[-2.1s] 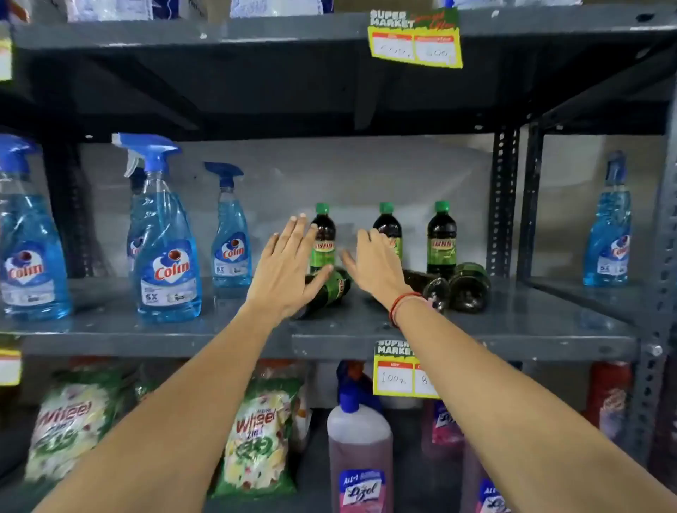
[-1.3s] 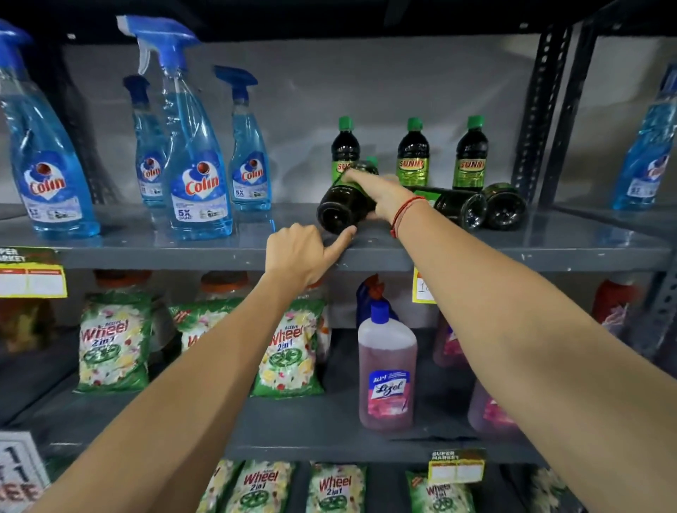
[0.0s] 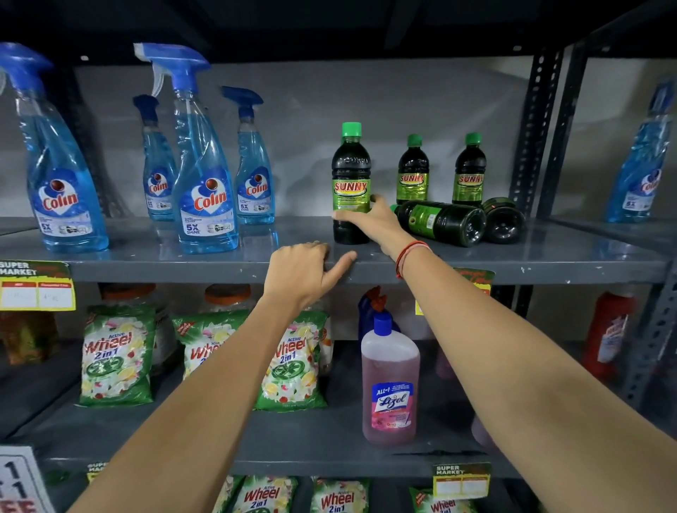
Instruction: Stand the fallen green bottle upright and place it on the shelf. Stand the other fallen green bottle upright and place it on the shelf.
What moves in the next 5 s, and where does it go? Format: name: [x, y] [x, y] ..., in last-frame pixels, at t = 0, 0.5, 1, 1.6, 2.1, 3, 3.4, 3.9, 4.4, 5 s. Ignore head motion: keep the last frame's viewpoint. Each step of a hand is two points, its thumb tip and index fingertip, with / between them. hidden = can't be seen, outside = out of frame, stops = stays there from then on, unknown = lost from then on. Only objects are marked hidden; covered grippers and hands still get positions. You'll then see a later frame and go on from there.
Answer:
dark green Sunny bottle: [439, 222] [439, 222] [439, 222] [429, 221] [426, 185] [425, 186] [425, 186] [426, 187] [439, 188] [448, 189]
left hand: [353, 253]/[323, 258] [361, 264]/[324, 258] [362, 263]/[324, 259] [430, 249]/[409, 235] [424, 248]/[401, 261] [426, 247]/[403, 262] [424, 247]/[403, 262] [426, 248]/[404, 262] [412, 248]/[403, 268] [419, 235]/[413, 233]
right hand: [329, 215]/[355, 205] [326, 226]/[357, 208] [357, 190]/[378, 190] [416, 221]/[439, 207] [406, 211]/[441, 196] [401, 217]/[436, 198] [404, 209]/[433, 197] [405, 210]/[433, 196] [412, 218]/[436, 208] [518, 160]/[530, 171]

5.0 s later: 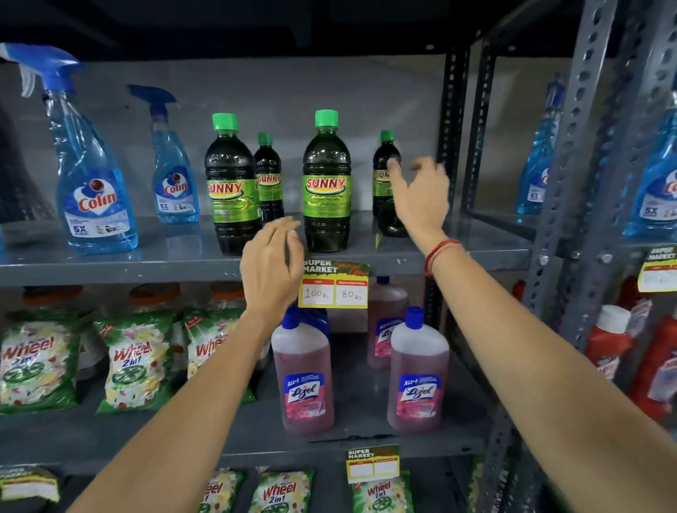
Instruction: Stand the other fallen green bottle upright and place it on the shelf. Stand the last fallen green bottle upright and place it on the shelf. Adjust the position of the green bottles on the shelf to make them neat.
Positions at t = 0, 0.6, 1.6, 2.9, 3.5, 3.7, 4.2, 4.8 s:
dark green Sunny bottle: [392, 219] [401, 215] [405, 180] [402, 181] [417, 184] stops
left hand: [290, 231]/[295, 229] [400, 245]/[378, 260] [401, 243]/[377, 255] [401, 244]/[379, 256] [409, 240]/[385, 212] [420, 244]/[401, 212] [421, 243]/[404, 212] [323, 248]/[293, 180]
right hand: [391, 158]/[412, 167] [386, 190]/[400, 208] [387, 201]/[418, 190] [379, 213]/[401, 202] [418, 215]/[425, 203] [422, 230]/[423, 205] [426, 224]/[430, 199] [312, 226]/[347, 165]

